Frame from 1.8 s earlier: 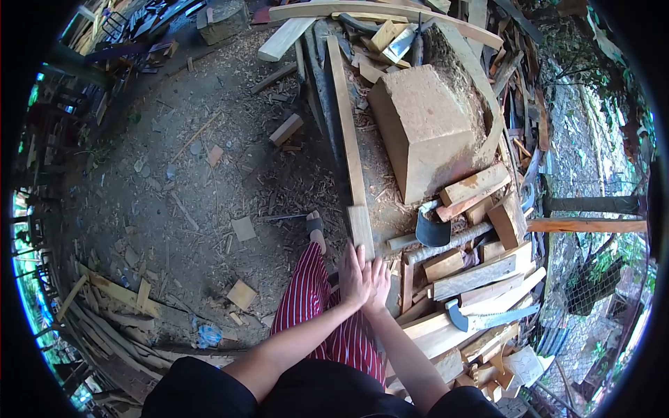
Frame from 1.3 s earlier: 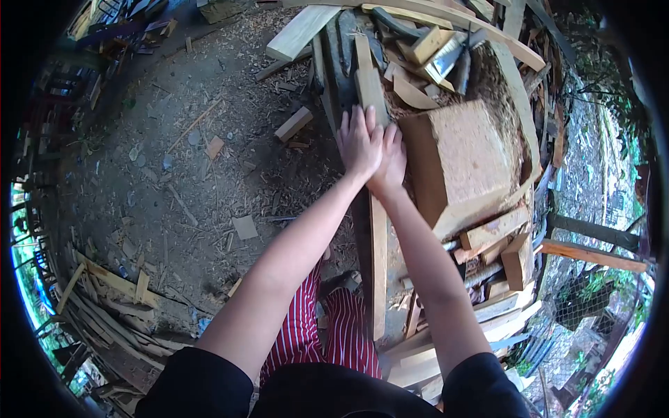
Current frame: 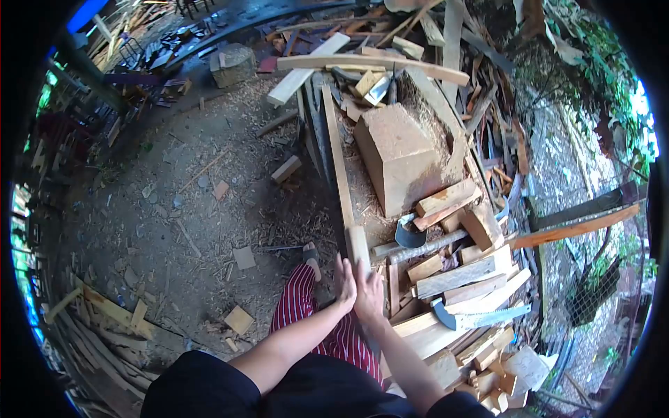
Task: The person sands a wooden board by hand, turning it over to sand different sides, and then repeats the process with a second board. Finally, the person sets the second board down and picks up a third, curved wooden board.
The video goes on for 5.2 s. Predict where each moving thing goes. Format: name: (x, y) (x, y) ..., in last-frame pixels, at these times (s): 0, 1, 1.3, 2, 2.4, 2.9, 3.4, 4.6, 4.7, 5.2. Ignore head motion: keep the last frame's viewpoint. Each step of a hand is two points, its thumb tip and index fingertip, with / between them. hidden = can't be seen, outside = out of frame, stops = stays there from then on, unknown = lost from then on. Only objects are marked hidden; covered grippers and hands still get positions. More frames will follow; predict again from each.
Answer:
long wooden sanding block: (362, 261) (437, 261) stops
narrow curved wooden board: (345, 199) (365, 238) (385, 294) (482, 356) (464, 367) (483, 351) stops
wide tapered pale wooden board: (465, 320) (465, 320) (465, 320) (465, 320) (465, 320) (446, 326) (462, 365) (354, 262) (355, 250) (347, 190)
left hand: (356, 259)/(339, 251) (385, 326)/(380, 315) (372, 336)/(371, 333) (387, 314)/(387, 307) (377, 310)/(377, 302) (370, 319)/(371, 311) (371, 317)/(372, 310) (357, 259)/(345, 267) (355, 248)/(347, 254) (345, 219)/(337, 212)
right hand: (356, 285)/(363, 261) (372, 274)/(355, 275) (391, 356)/(407, 329) (436, 390)/(451, 392) (441, 389)/(457, 384) (413, 346)/(427, 348) (428, 388)/(439, 389) (385, 350)/(404, 332) (380, 335)/(396, 320) (367, 246)/(376, 239)

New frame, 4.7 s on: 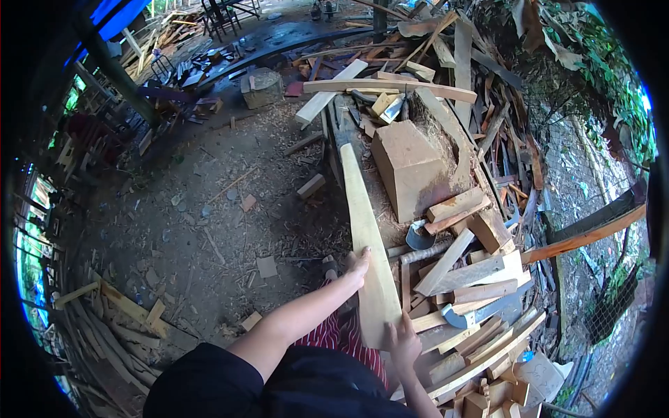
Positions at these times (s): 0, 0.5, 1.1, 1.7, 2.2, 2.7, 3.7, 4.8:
long wooden sanding block: (444, 262) (444, 262) (444, 262) (444, 262) (444, 262) (444, 262) (444, 262) (371, 244)
wide tapered pale wooden board: (369, 249) (364, 197) (357, 204) (359, 197) (306, 221) (333, 292) (364, 208) (362, 206)
left hand: (369, 245)/(361, 253) (362, 223)/(355, 218) (362, 245)/(352, 239) (377, 232)/(340, 210) (287, 298)/(276, 252) (286, 285)/(329, 282) (359, 243)/(350, 229) (371, 250)/(357, 236)
right hand: (388, 325)/(405, 313) (380, 245)/(389, 241) (388, 270)/(394, 253) (424, 272)/(450, 257) (336, 242)/(334, 210) (390, 329)/(409, 333) (365, 229)/(371, 245) (370, 264)/(381, 243)

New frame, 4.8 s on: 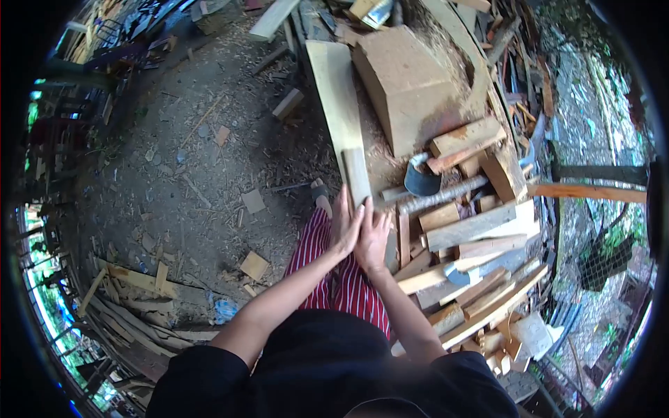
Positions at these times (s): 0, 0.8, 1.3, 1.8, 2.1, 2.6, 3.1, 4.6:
long wooden sanding block: (361, 194) (323, 62) (351, 134) (357, 125) (330, 56) (336, 108) (343, 143) (335, 94)
left hand: (361, 205)/(342, 184) (330, 65)/(311, 53) (356, 136)/(332, 119) (358, 127)/(341, 111) (334, 57)/(318, 49) (337, 106)/(314, 96) (346, 150)/(328, 134) (332, 98)/(318, 85)
right hand: (361, 222)/(373, 198) (320, 83)/(327, 59) (346, 168)/(354, 140) (350, 155)/(362, 128) (322, 80)/(333, 57) (331, 135)/(336, 105) (340, 174)/(343, 142) (332, 121)/(335, 91)

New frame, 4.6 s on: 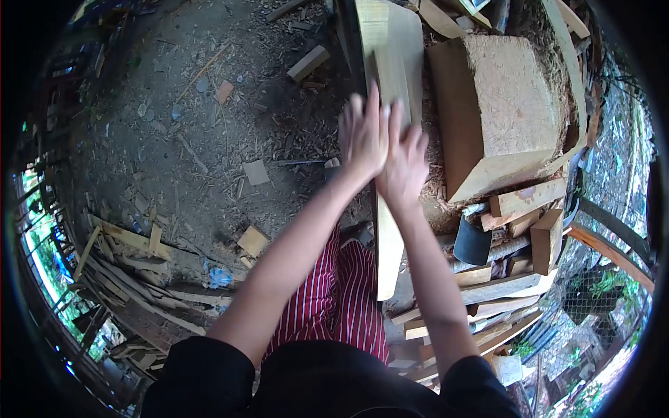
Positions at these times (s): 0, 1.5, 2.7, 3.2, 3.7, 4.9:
long wooden sanding block: (394, 102) (375, 36) (395, 83) (389, 63) (431, 275) (478, 284)
wide tapered pale wooden board: (393, 141) (393, 141) (393, 141) (393, 141) (395, 172) (392, 213)
left hand: (391, 111)/(371, 82) (371, 37)/(354, 35) (388, 89)/(362, 74) (385, 67)/(359, 60) (398, 273)/(380, 246) (369, 309)/(359, 285)
right hand: (383, 144)/(399, 103) (368, 71)/(381, 31) (385, 124)/(402, 82) (385, 103)/(396, 62) (415, 301)/(435, 288) (375, 285)/(401, 264)

